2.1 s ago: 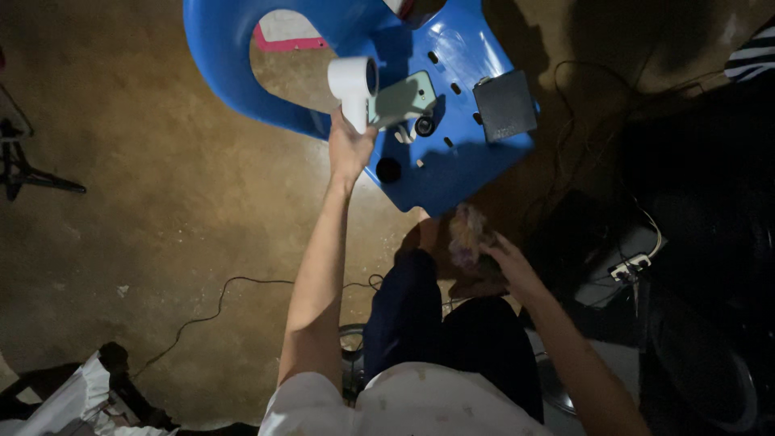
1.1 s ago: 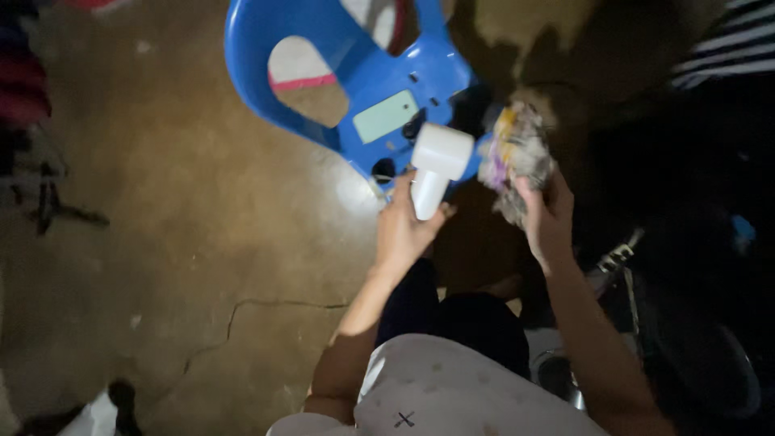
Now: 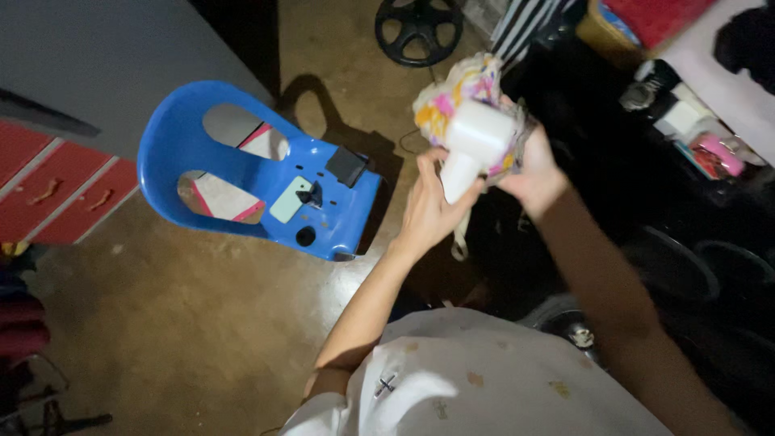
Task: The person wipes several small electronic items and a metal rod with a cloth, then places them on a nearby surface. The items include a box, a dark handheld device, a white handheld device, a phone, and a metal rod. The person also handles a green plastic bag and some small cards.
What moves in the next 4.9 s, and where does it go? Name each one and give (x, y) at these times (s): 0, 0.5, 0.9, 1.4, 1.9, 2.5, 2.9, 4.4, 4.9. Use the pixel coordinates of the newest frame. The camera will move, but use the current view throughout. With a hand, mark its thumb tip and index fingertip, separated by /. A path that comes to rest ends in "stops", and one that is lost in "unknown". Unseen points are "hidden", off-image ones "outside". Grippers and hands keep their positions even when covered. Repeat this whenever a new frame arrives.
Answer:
white handheld fan: (472, 148) (472, 82) (500, 118) (517, 106) (502, 116) (521, 149) (523, 152) (533, 104) (621, 115)
multicolored round rag: (460, 99) (483, 165) (559, 130) (531, 160) (572, 154) (566, 126) (612, 151) (539, 175) (584, 174)
left hand: (477, 185)/(442, 153) (460, 114)/(480, 112) (488, 118)/(502, 109) (517, 128)/(508, 111) (506, 128)/(510, 121) (535, 165)/(534, 147) (527, 174)/(518, 155) (529, 123)/(529, 115) (475, 217)/(475, 217)
right hand: (509, 97)/(474, 95) (490, 195)/(489, 162) (558, 151)/(555, 117) (532, 153)/(521, 135) (629, 144)/(599, 115) (568, 143)/(570, 112) (614, 143)/(599, 141) (533, 155)/(534, 131) (626, 131)/(605, 123)

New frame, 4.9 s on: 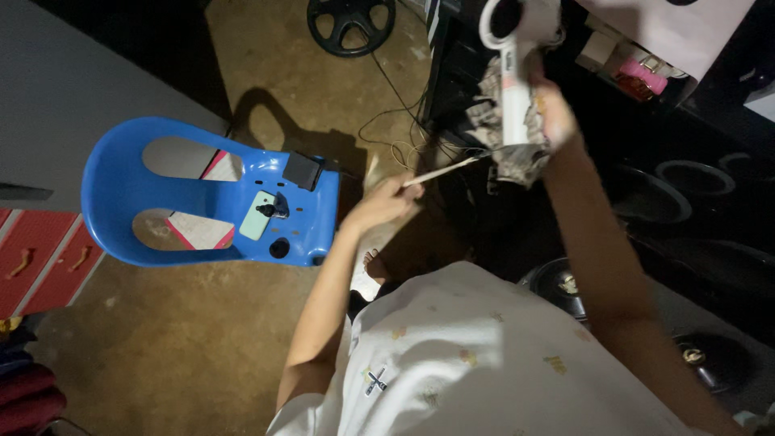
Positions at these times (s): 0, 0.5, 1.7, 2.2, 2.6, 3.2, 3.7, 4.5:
white handheld fan: (517, 61) (448, 95) (559, 115) (565, 142) (597, 164) (543, 80) (565, 44) (589, 83)
multicolored round rag: (499, 127) (468, 156) (587, 215) (759, 188) outside (651, 188) (592, 173) (574, 168)
left hand: (415, 193)/(417, 193) (441, 120)/(443, 103) (570, 125)/(575, 115) (569, 161)/(552, 134) (566, 189)/(580, 166) (498, 108)/(507, 79) (528, 82)/(534, 49) (566, 116)/(574, 82)
right hand: (526, 75)/(505, 72) (457, 135)/(458, 112) (582, 175)/(568, 177) (737, 130)/(727, 123) (772, 28)/outside (610, 143)/(604, 141) (563, 124)/(557, 128) (593, 110)/(583, 106)

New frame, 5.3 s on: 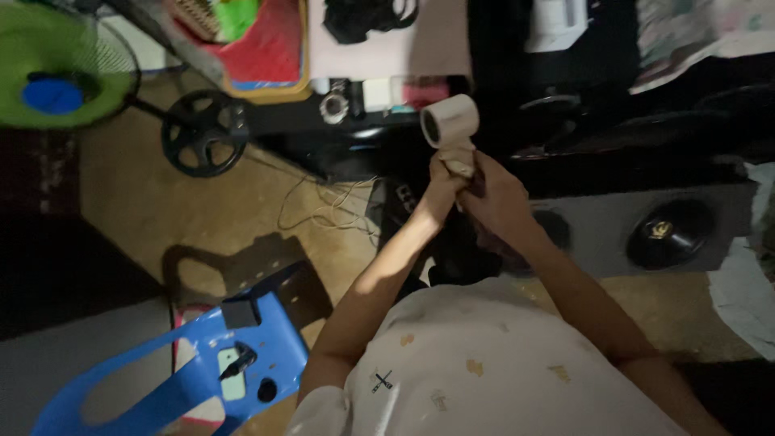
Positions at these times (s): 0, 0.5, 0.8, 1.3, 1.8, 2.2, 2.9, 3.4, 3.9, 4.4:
white handheld fan: (453, 136) outside outside outside stops
multicolored round rag: (490, 233) (578, 97) (565, 59) (583, 56) (468, 171) (391, 214) (380, 237) (402, 275) (375, 299) (285, 355)
mint green phone: (231, 373) (231, 373) (231, 373) (231, 373) (231, 373) (231, 373) (231, 373) (231, 373) (215, 213) (313, 314)
left hand: (466, 173)/(457, 143) (527, 115)/(502, 97) (495, 133)/(482, 115) (490, 142)/(483, 128) (445, 180)/(431, 167) (342, 247)/(334, 244) (293, 270)/(277, 277) (245, 263)/(221, 248) (205, 249)/(167, 228) (297, 336)/(309, 323)
right hand: (458, 192)/(473, 148) (561, 33)/(581, 2) outside outside (475, 126)/(445, 138) (400, 185)/(378, 198) (384, 211)/(364, 220) (405, 248)/(393, 253) (377, 275)/(378, 274) (289, 352)/(273, 334)

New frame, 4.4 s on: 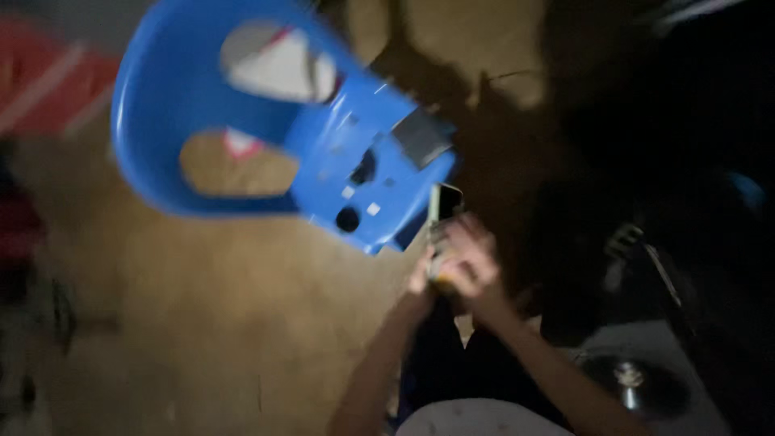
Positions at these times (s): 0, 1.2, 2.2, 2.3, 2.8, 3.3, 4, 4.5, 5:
multicolored round rag: (451, 260) outside outside outside outside outside (759, 312) outside (641, 337)
mint green phone: (443, 224) outside outside outside outside outside stops
left hand: (451, 244)/(460, 242) outside outside outside outside outside (666, 269)/(664, 260) (669, 247)/(661, 237) (617, 191)/(568, 163)
right hand: (457, 262)/(463, 229) outside outside outside outside outside outside outside (695, 339)/(664, 327)

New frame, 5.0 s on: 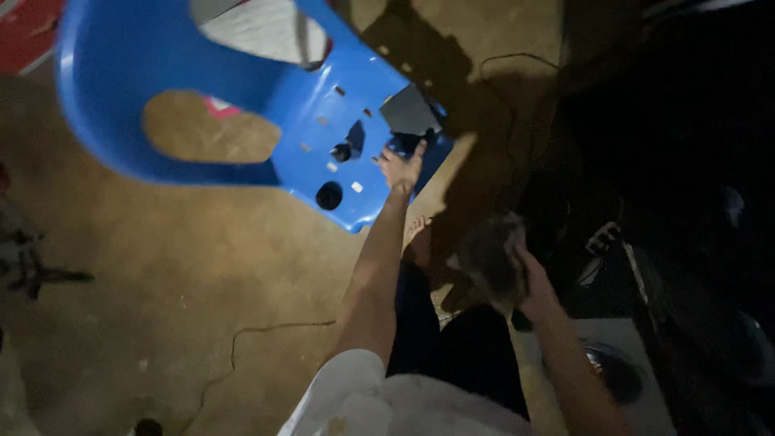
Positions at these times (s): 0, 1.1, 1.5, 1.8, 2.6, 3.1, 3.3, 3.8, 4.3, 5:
multicolored round rag: (490, 260) (554, 217) (736, 241) outside outside (774, 199) (772, 199) (680, 215) (711, 209) (355, 298)
flat black rectangular case: (409, 111) (523, 198) (744, 195) outside outside outside outside hidden hidden hidden
small round black container: (328, 195) (328, 195) (328, 195) (328, 195) (328, 195) (328, 195) (328, 195) (328, 195) (328, 195) (244, 331)
left hand: (424, 143)/(379, 142) (542, 227)/(475, 181) (711, 226)/(668, 166) outside outside outside outside outside (630, 161)/(636, 134) (276, 325)/(253, 315)
right hand: (519, 241)/(507, 237) (521, 251)/(540, 207) (726, 234)/(721, 218) outside outside (755, 211)/(771, 174) (753, 211)/(771, 175) (700, 206)/(703, 166) (758, 197)/(731, 181) (358, 274)/(355, 282)

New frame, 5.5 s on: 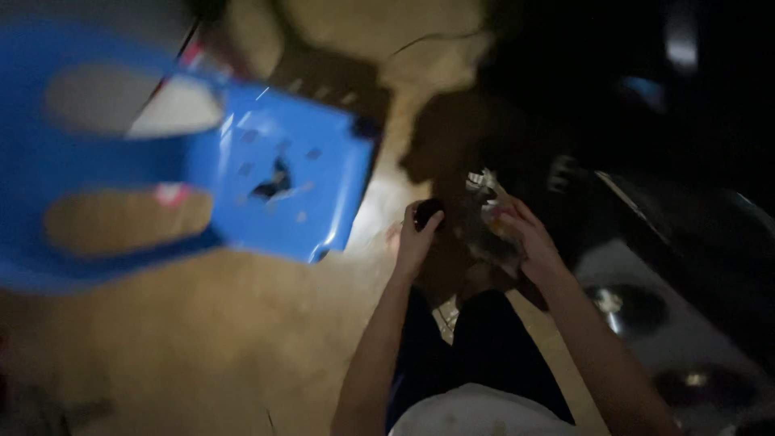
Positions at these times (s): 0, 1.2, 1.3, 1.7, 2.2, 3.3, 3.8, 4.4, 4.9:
multicolored round rag: (492, 224) outside outside outside (774, 319) outside outside outside (712, 254)
small round black container: (427, 214) outside outside outside hidden hidden hidden hidden hidden
left hand: (439, 217)/(427, 207) outside outside outside outside outside outside outside (706, 260)/(743, 214)
right hand: (501, 213)/(506, 196) outside outside outside outside outside outside outside (708, 263)/(717, 229)

